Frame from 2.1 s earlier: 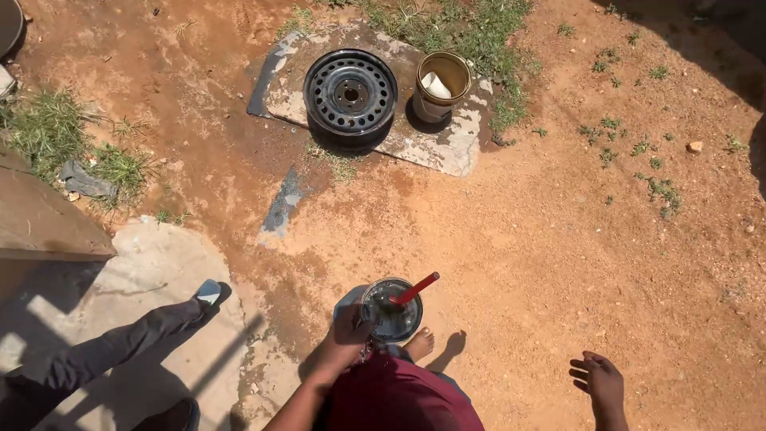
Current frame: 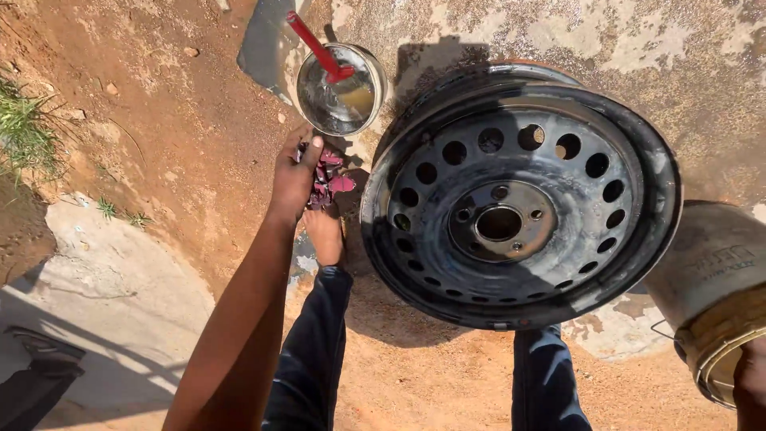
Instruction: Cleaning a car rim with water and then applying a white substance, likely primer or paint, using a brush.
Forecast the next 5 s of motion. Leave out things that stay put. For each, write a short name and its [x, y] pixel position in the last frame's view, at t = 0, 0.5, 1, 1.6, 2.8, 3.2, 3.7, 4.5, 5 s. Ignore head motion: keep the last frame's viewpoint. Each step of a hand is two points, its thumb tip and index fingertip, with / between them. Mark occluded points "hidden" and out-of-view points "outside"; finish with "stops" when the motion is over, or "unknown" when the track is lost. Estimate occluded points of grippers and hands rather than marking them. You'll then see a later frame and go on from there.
black steel car rim: [515, 206] [515, 206] [515, 206] [515, 206] [500, 216] [642, 216] [684, 163] [687, 179] [682, 176]
small metal can: [339, 90] [354, 95] stops
red-handled paintbrush: [334, 69] [350, 76] stops
maroon patterned cloth: [327, 180] [324, 195] [321, 210] [509, 336] [625, 350] stops
left hand: [320, 148]/[323, 136] [384, 245]/[384, 235] [339, 229]/[327, 207] outside [394, 261]/[394, 255] [652, 335]/[596, 334] outside/[765, 202] outside/[756, 248] outside/[735, 252]

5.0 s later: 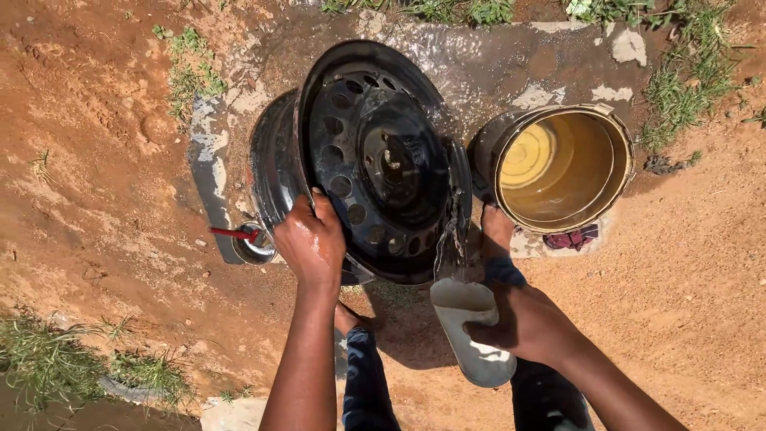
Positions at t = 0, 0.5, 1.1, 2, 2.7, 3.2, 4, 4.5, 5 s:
black steel car rim: [369, 165] [367, 169] [368, 165] [381, 140] [411, 101] [372, 179] [403, 169] [396, 158] [396, 158]
red-handled paintbrush: [244, 236] [244, 236] [244, 236] [244, 236] [244, 236] [244, 236] [244, 236] [244, 236] [256, 248]
white cut plastic bottle scoop: [473, 332] [425, 312] [430, 350] [551, 155] stops
left hand: [314, 192]/[316, 211] [314, 207]/[318, 226] [326, 205]/[325, 221] [395, 164]/[395, 185] [462, 64]/[435, 84] [318, 254]/[324, 275] [366, 260]/[380, 267] [390, 312]/[387, 301] [394, 330]/[391, 319]
right hand: [468, 331]/[473, 300] [437, 346]/[428, 277] [413, 295]/[402, 291] [427, 253]/[445, 222] [468, 171]/[481, 168] [399, 294]/[388, 279] [424, 270]/[418, 258] [329, 263]/[325, 257] [252, 256]/[247, 250]

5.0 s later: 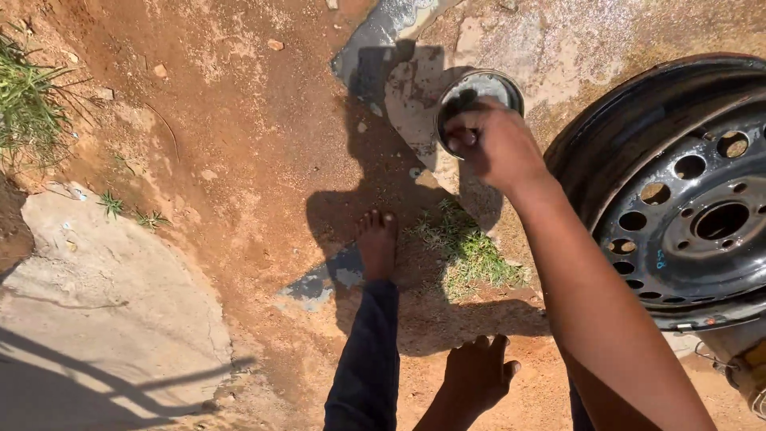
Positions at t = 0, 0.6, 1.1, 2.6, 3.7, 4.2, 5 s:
red-handled paintbrush: [467, 129] [660, 257] [617, 276] [629, 358] outside outside [754, 167]
left hand: [520, 368]/[503, 342] [514, 366]/[497, 341] [526, 375]/[509, 351] [522, 380]/[508, 354] [527, 387]/[510, 356] [530, 386]/[513, 357] [537, 385]/[521, 356]
right hand: [455, 135]/[454, 119] [717, 279]/[698, 257] [624, 280]/[621, 267] [668, 369]/[663, 351] outside outside outside/[761, 165]

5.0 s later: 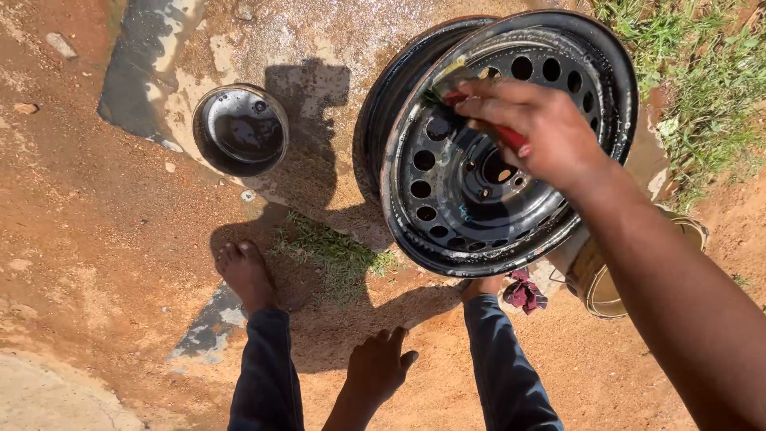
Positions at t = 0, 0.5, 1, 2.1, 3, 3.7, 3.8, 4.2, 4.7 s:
red-handled paintbrush: [469, 108] [458, 125] [502, 89] [441, 175] [292, 152] [482, 172] [468, 145] [440, 168] [438, 178]
right hand: [489, 123]/[463, 106] [486, 129]/[466, 102] [532, 104]/[508, 84] [435, 195]/[426, 189] [306, 155]/[306, 143] [507, 192]/[504, 175] [490, 159]/[490, 148] [457, 170]/[454, 156] [456, 186]/[453, 171]

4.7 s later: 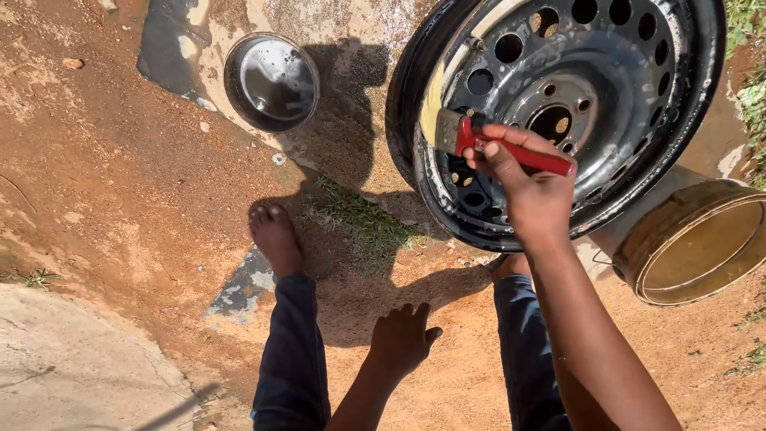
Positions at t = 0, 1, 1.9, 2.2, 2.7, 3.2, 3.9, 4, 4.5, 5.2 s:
red-handled paintbrush: [474, 138] [554, 228] [745, 58] [681, 180] [713, 103] [601, 16] [478, 67] [538, 41] [459, 155] [650, 38]
right hand: [494, 146]/[491, 131] [560, 244]/[544, 224] [762, 81]/[756, 70] [702, 166]/[699, 155] [735, 107]/[733, 90] [596, 26]/outside [497, 92]/[495, 68] [549, 66]/[554, 44] [474, 147]/[468, 125] [688, 48]/[687, 41]

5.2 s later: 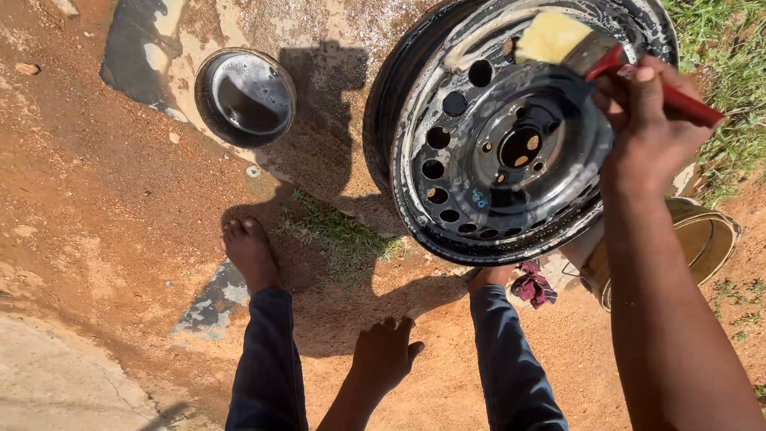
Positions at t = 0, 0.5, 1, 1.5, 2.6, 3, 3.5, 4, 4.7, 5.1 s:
red-handled paintbrush: [613, 67] [543, 113] [366, 150] [321, 112] [488, 138] [650, 159] [490, 203] [509, 230] [583, 236] [584, 233]
right hand: [646, 78]/[645, 71] [592, 118]/[586, 109] [374, 176]/[373, 154] [340, 116]/[343, 104] [546, 141]/[540, 129] [679, 167]/[662, 158] [508, 206]/[502, 183] [517, 247]/[493, 228] [579, 269]/[576, 249] [579, 238]/[585, 227]

